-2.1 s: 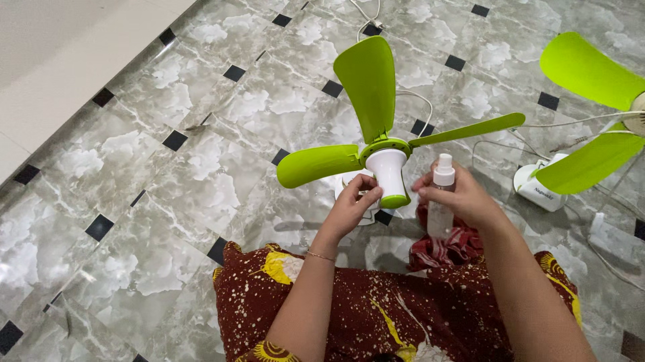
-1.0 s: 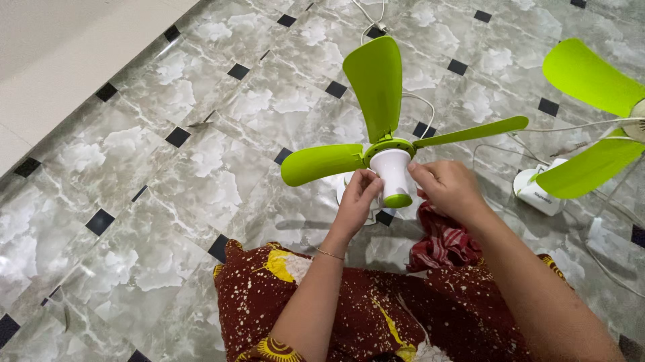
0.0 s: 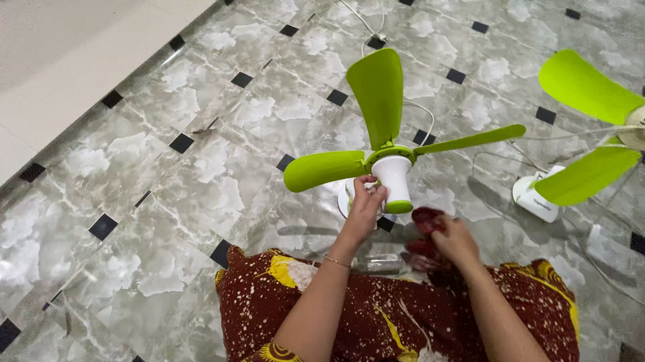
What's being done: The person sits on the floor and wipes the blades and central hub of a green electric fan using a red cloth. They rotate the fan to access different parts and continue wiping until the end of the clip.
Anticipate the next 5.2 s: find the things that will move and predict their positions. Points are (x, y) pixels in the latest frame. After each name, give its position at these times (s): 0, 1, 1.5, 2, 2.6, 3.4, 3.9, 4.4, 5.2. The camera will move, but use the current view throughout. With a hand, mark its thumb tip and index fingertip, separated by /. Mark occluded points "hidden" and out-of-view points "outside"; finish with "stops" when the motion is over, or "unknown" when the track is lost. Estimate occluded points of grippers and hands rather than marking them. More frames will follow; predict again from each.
green-bladed white electric fan: (391, 168) (383, 169) (406, 168) (386, 166) stops
red checked cloth: (427, 239) (401, 222) (388, 209) (407, 214) (415, 200) (395, 174) (387, 186) (387, 223) (400, 232)
left hand: (382, 187)/(377, 180) (361, 191)/(378, 169) (348, 180)/(378, 171) (373, 191)/(372, 175) (379, 191)/(366, 167) (363, 191)/(377, 174) (378, 207)/(388, 181) (356, 194)/(394, 192) (378, 187)/(368, 163)
right hand: (433, 234)/(438, 218) (400, 180)/(405, 172) (382, 208)/(385, 203) (406, 196)/(406, 181) (395, 194)/(388, 177) (382, 175)/(379, 162) (389, 178)/(382, 165) (387, 215)/(379, 202) (406, 203)/(396, 197)

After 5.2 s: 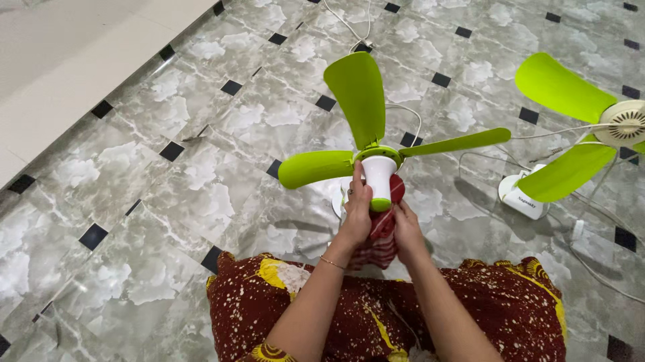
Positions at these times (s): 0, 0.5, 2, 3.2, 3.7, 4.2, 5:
red checked cloth: (383, 226) (380, 192) (351, 247) (401, 207) (394, 209) (381, 165) (390, 195)
left hand: (367, 187)/(356, 163) (372, 186)/(359, 159) (356, 170)/(363, 158) (382, 195)/(368, 169) (384, 201)/(366, 169) (383, 195)/(364, 166) (388, 202)/(366, 167)
right hand: (396, 202)/(386, 196) (375, 215)/(381, 189) (361, 275)/(350, 252) (400, 201)/(402, 190) (394, 198)/(389, 185) (382, 175)/(378, 162) (390, 189)/(386, 179)

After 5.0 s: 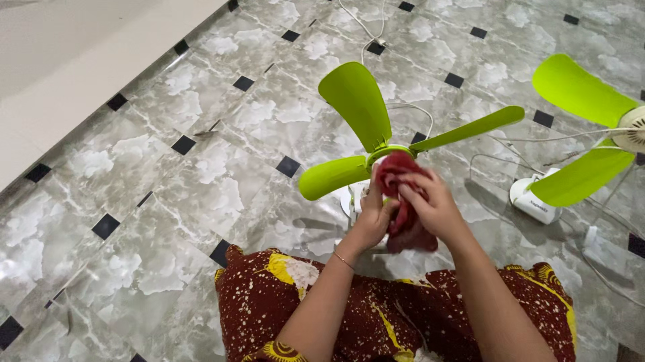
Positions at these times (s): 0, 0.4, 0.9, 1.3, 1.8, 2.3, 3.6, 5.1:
red checked cloth: (402, 194) (406, 193) (385, 243) (384, 249) (375, 239) (384, 244) (406, 188) (428, 163)
left hand: (399, 201)/(377, 165) (397, 198)/(384, 163) (397, 197)/(382, 164) (410, 179)/(372, 157) (403, 181)/(372, 153) (403, 185)/(372, 162) (382, 173)/(371, 157) (388, 171)/(355, 154)
right hand: (402, 188)/(398, 178) (406, 174)/(403, 164) (397, 205)/(395, 192) (378, 213)/(390, 190) (375, 195)/(379, 193) (380, 196)/(381, 189) (411, 170)/(412, 160) (420, 161)/(432, 148)

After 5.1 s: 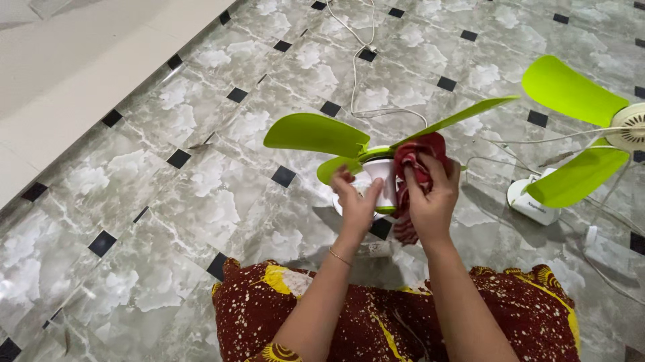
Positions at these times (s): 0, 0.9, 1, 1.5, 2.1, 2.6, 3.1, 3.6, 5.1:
red checked cloth: (415, 171) (401, 160) (394, 164) (412, 171) (405, 193) (407, 188) (408, 162) (408, 139) (323, 165)
left hand: (378, 179)/(345, 163) (353, 150)/(360, 148) (353, 151)/(359, 149) (380, 176)/(356, 166) (386, 176)/(351, 157) (387, 178)/(361, 154) (386, 178)/(368, 149) (388, 182)/(361, 154) (301, 184)/(328, 159)
right hand: (408, 169)/(419, 156) (391, 173)/(398, 161) (385, 177)/(392, 163) (403, 174)/(406, 154) (404, 177)/(405, 168) (405, 179)/(407, 163) (404, 166)/(405, 152) (392, 146)/(402, 140) (328, 187)/(333, 148)

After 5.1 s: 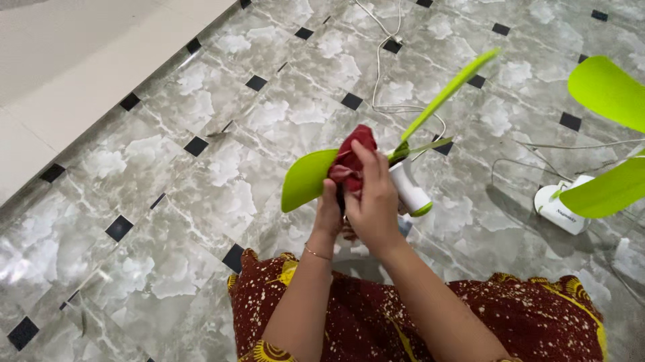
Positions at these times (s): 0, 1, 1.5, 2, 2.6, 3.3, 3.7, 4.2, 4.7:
green-bladed white electric fan: (399, 171) (401, 167) (409, 173) (408, 177) (396, 178) (399, 178) (393, 182) (385, 165) (377, 135)
red checked cloth: (352, 163) (355, 190) (344, 155) (348, 156) (365, 248) (418, 269) stops
left hand: (324, 180)/(352, 155) (313, 189)/(322, 161) (313, 171)/(353, 144) (330, 168)/(358, 157) (331, 172)/(351, 157) (352, 183)/(352, 168) (379, 226)/(364, 210) (379, 219)/(356, 198) (380, 221)/(351, 192)
right hand: (353, 186)/(362, 146) (368, 191)/(372, 152) (352, 182)/(359, 141) (349, 183)/(356, 141) (377, 264)/(362, 238) (384, 227)/(389, 193) (387, 204)/(400, 176) (376, 181)/(404, 160) (368, 154)/(400, 130)

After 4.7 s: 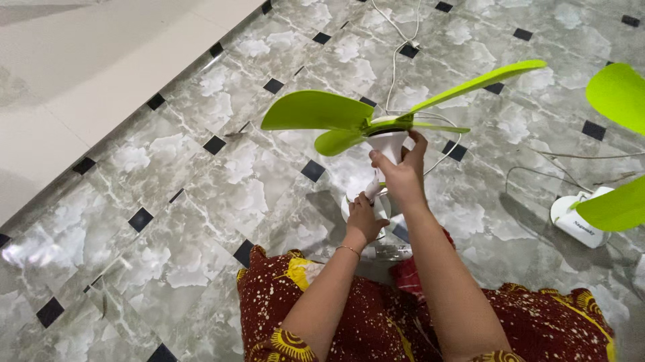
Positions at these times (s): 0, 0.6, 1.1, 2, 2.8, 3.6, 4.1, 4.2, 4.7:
green-bladed white electric fan: (387, 137) (390, 152) (385, 151) (385, 141) (388, 146) stops
red checked cloth: (408, 274) (408, 274) (423, 250) (359, 139) (437, 240) (452, 240) stops
small clear spray bottle: (388, 252) (388, 252) (388, 252) (388, 252) (388, 252) (384, 221) (367, 193) stops
left hand: (388, 223)/(360, 193) (395, 219)/(363, 203) (334, 186)/(325, 173) (302, 175)/(325, 157) (298, 202)/(323, 160) (298, 189)/(309, 174) (283, 193)/(314, 170) stops
right hand: (375, 154)/(409, 132) (406, 184)/(421, 149) (431, 263)/(434, 238) (367, 167)/(379, 139) (436, 247)/(441, 222) (379, 221)/(378, 205) (359, 187)/(355, 170) (359, 190)/(357, 168) (388, 155)/(363, 183)

